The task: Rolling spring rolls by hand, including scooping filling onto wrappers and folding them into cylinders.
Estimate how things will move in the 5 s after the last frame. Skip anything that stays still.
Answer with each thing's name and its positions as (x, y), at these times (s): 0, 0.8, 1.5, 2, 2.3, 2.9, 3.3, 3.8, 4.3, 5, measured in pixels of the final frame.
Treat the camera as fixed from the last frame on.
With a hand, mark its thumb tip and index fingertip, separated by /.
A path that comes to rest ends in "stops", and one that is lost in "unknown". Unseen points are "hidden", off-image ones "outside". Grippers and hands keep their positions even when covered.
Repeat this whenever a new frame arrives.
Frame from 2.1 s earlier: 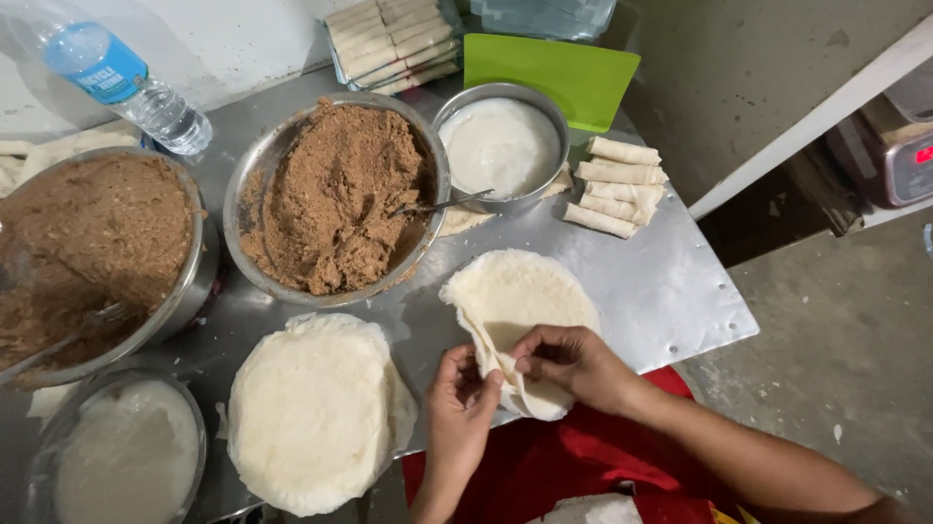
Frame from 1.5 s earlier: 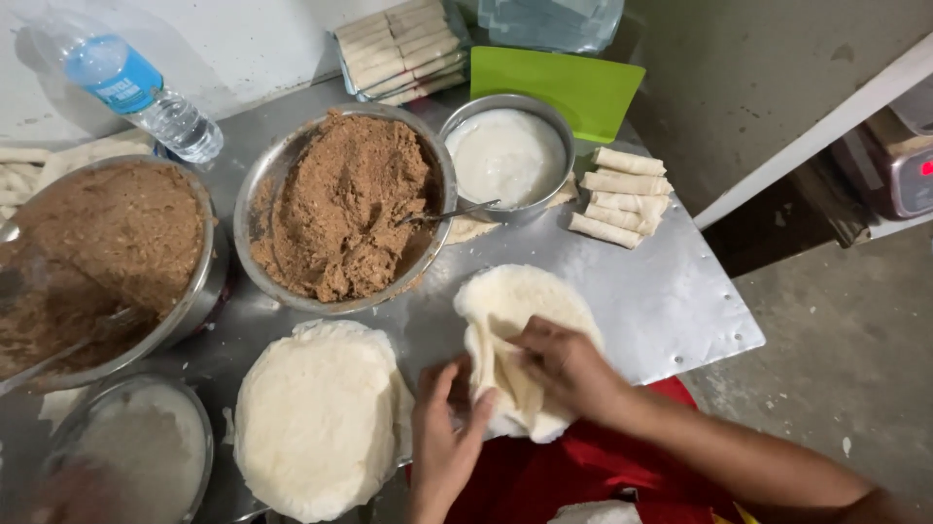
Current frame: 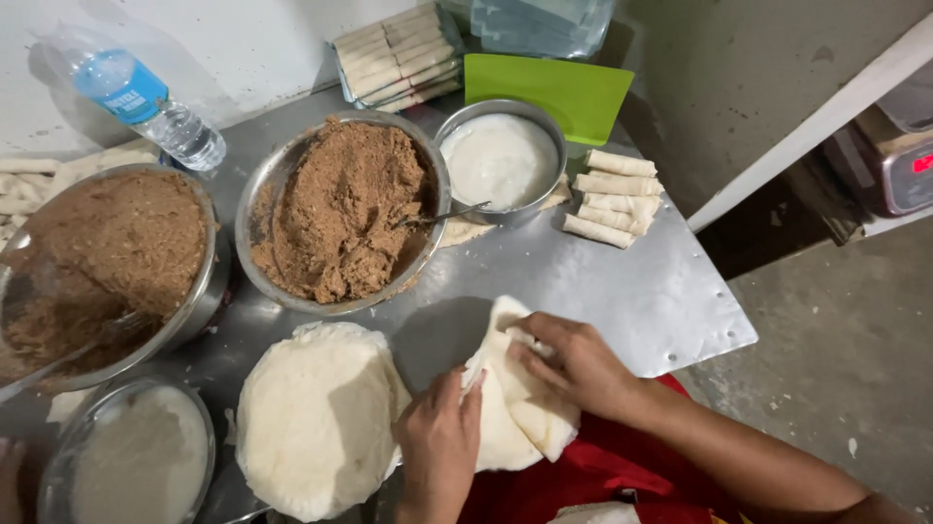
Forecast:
thin round spring roll wrapper: (518, 390) (515, 400) (512, 414) (514, 416) (523, 386) (511, 393) (518, 363) (671, 228) (531, 337) (527, 370)
left hand: (477, 385)/(468, 377) (461, 388)/(452, 373) (494, 396)/(467, 361) (490, 390)/(482, 361) (478, 393)/(470, 370) (480, 397)/(473, 376) (465, 405)/(457, 396) (340, 421)/(288, 408) (518, 390)/(497, 360) (503, 366)/(500, 378)
right hand: (511, 355)/(504, 328) (498, 357)/(494, 346) (489, 370)/(496, 357) (496, 376)/(494, 343) (516, 330)/(503, 330) (499, 347)/(503, 328) (514, 322)/(520, 329) (657, 242)/(635, 243) (522, 387)/(520, 390) (582, 407)/(533, 330)

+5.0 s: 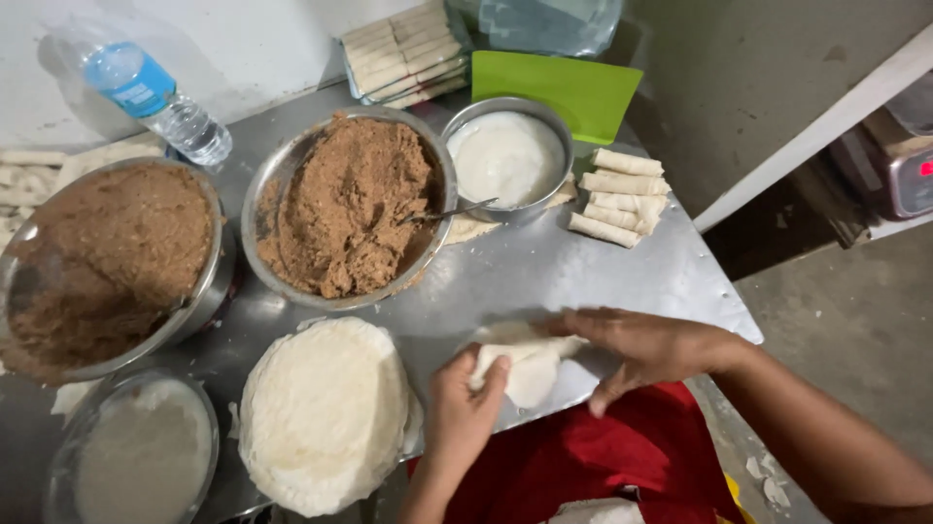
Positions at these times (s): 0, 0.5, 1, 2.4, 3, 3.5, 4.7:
thin round spring roll wrapper: (528, 364) (539, 388) (498, 357) (498, 378) (493, 365) (508, 380) (504, 338)
left hand: (504, 360)/(501, 373) (506, 358)/(509, 343) (467, 345)/(471, 343) (473, 352)/(471, 343) (455, 368)/(461, 370) (448, 380)/(455, 355) (427, 387)/(455, 355)
right hand: (583, 401)/(535, 325) (509, 354)/(508, 323) (524, 333)/(521, 330) (504, 354)/(495, 344) (509, 340)/(497, 337) (504, 341)/(505, 317) (573, 386)/(538, 370)

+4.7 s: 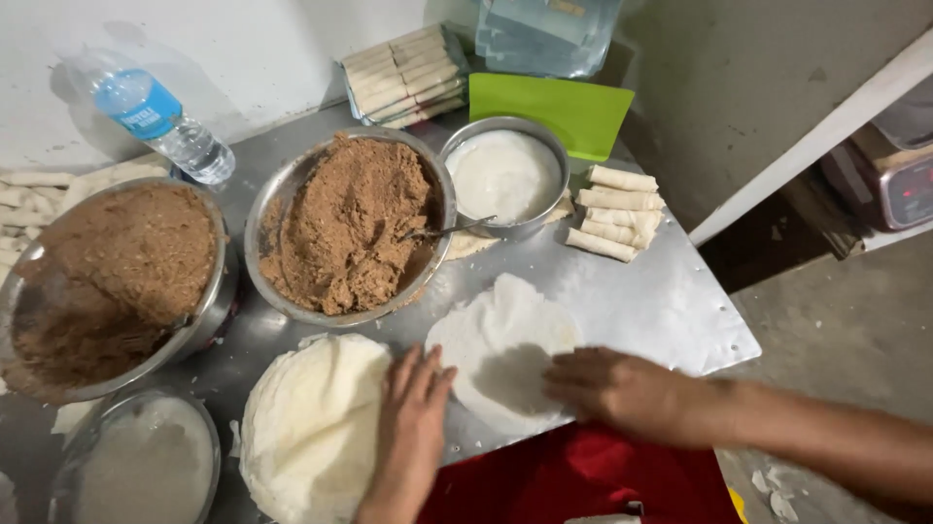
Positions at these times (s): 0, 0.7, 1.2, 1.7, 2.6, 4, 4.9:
thin round spring roll wrapper: (507, 354) (489, 365) (489, 365) (489, 365) (489, 365) (501, 352) (500, 323)
metal spoon: (443, 231) (443, 231) (443, 231) (427, 238) (438, 281) (544, 348) (446, 252)
left hand: (430, 403)/(458, 370) (512, 458)/(501, 429) (499, 457)/(499, 430) (502, 445)/(499, 433) (486, 445)/(470, 408) (496, 428)/(509, 413) (488, 360)/(486, 340)
right hand: (576, 401)/(542, 385) (514, 271)/(499, 243) (511, 379)/(459, 343) (455, 225)/(452, 230) (468, 259)/(456, 258) (571, 339)/(577, 334) (498, 346)/(500, 337)

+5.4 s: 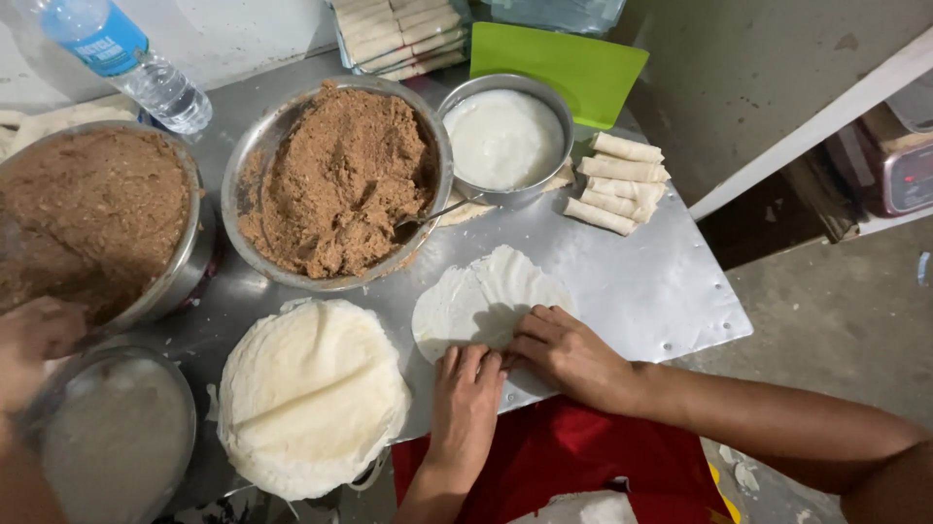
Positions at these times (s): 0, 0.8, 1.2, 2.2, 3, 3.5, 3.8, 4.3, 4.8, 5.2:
thin round spring roll wrapper: (491, 309) (504, 308) (531, 360) (520, 336) (515, 321) (512, 309) (511, 307) (507, 304) (646, 156) (632, 153)
left hand: (505, 375)/(497, 361) (461, 363)/(469, 346) (475, 417)/(485, 399) (510, 380)/(522, 361) (495, 352)/(505, 329) (503, 364)/(510, 324) (489, 352)/(498, 302) (506, 321)/(503, 288) (439, 373)/(414, 347) (370, 389)/(368, 382)
right hand: (511, 355)/(503, 344) (564, 301)/(546, 295) (613, 383)/(603, 360) (557, 373)/(540, 354) (540, 336)/(527, 320) (545, 337)/(520, 320) (524, 352)/(515, 289) (516, 306)/(511, 279) (639, 171)/(648, 171) (614, 189)/(606, 163)

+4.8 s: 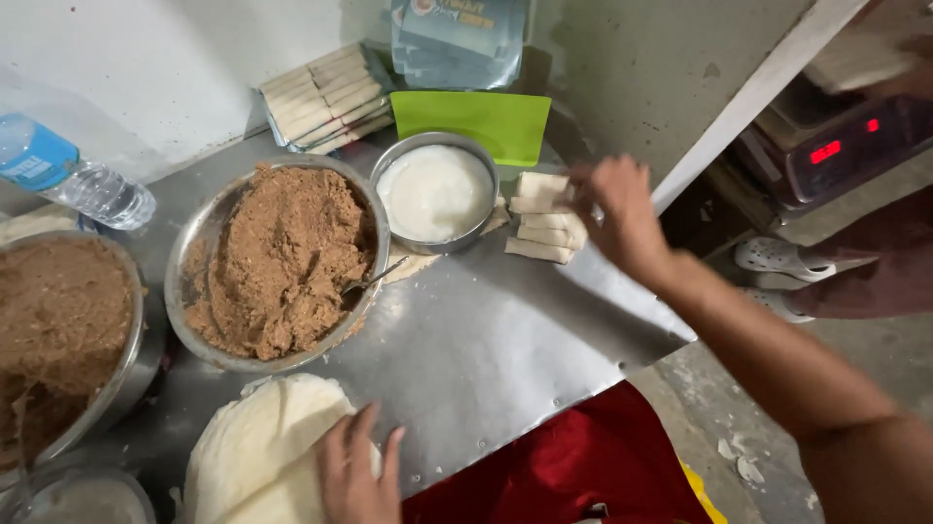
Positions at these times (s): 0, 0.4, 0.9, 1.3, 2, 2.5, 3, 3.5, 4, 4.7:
thin round spring roll wrapper: (277, 454) (277, 454) (266, 484) (457, 424) (486, 340) (483, 350) (481, 358) (470, 384) (477, 405) (470, 411)
left hand: (402, 428)/(374, 406) (334, 457)/(333, 450) (344, 456)/(346, 451) (347, 429)/(396, 383) (447, 404)/(450, 390) (462, 417)/(442, 391) (437, 418)/(435, 401) (427, 392)/(422, 379) (415, 411)/(421, 403) (421, 406)/(427, 400)
right hand: (560, 203)/(567, 202) (537, 224)/(524, 203) (462, 404)/(441, 375) (470, 363)/(458, 359) (461, 394)/(456, 391) (453, 400)/(451, 402) (467, 396)/(464, 380) (463, 383)/(462, 391) (468, 372)/(456, 367) (460, 369)/(460, 358)

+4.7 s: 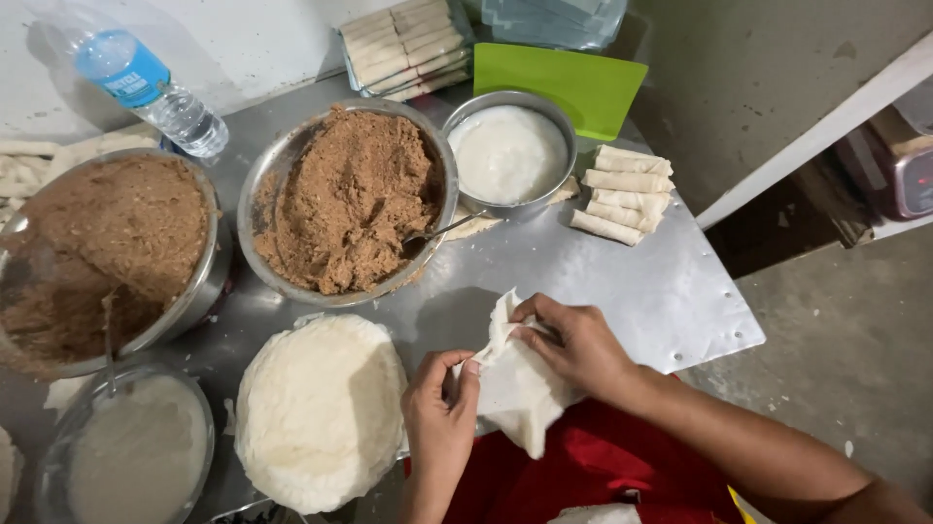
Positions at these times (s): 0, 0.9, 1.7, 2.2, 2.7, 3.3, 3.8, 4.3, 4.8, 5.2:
thin round spring roll wrapper: (519, 378) (507, 347) (497, 341) (528, 297) (618, 347) (508, 343) stops
thin round spring roll wrapper: hidden hidden hidden (409, 368) (322, 399) (313, 415) stops
metal spoon: (443, 229) (443, 229) (443, 229) (443, 229) (443, 229) (443, 229) (443, 229) (443, 229) (417, 228) (412, 246)
left hand: (472, 365)/(478, 361) (486, 349)/(493, 329) (480, 341)/(473, 341) (326, 384)/(333, 381) (322, 417)/(296, 375) (457, 341)/(439, 307) (500, 435)/(484, 406) (493, 432)/(485, 407) (487, 426)/(486, 410) (494, 436)/(484, 407)
right hand: (514, 336)/(515, 325) (521, 349)/(513, 331) (503, 344)/(505, 322) (571, 257)/(575, 257) (596, 341)/(590, 351) (529, 206)/(516, 193) (492, 310)/(466, 285) (468, 419)/(438, 378) (464, 210)/(446, 214) (458, 229)/(429, 240)

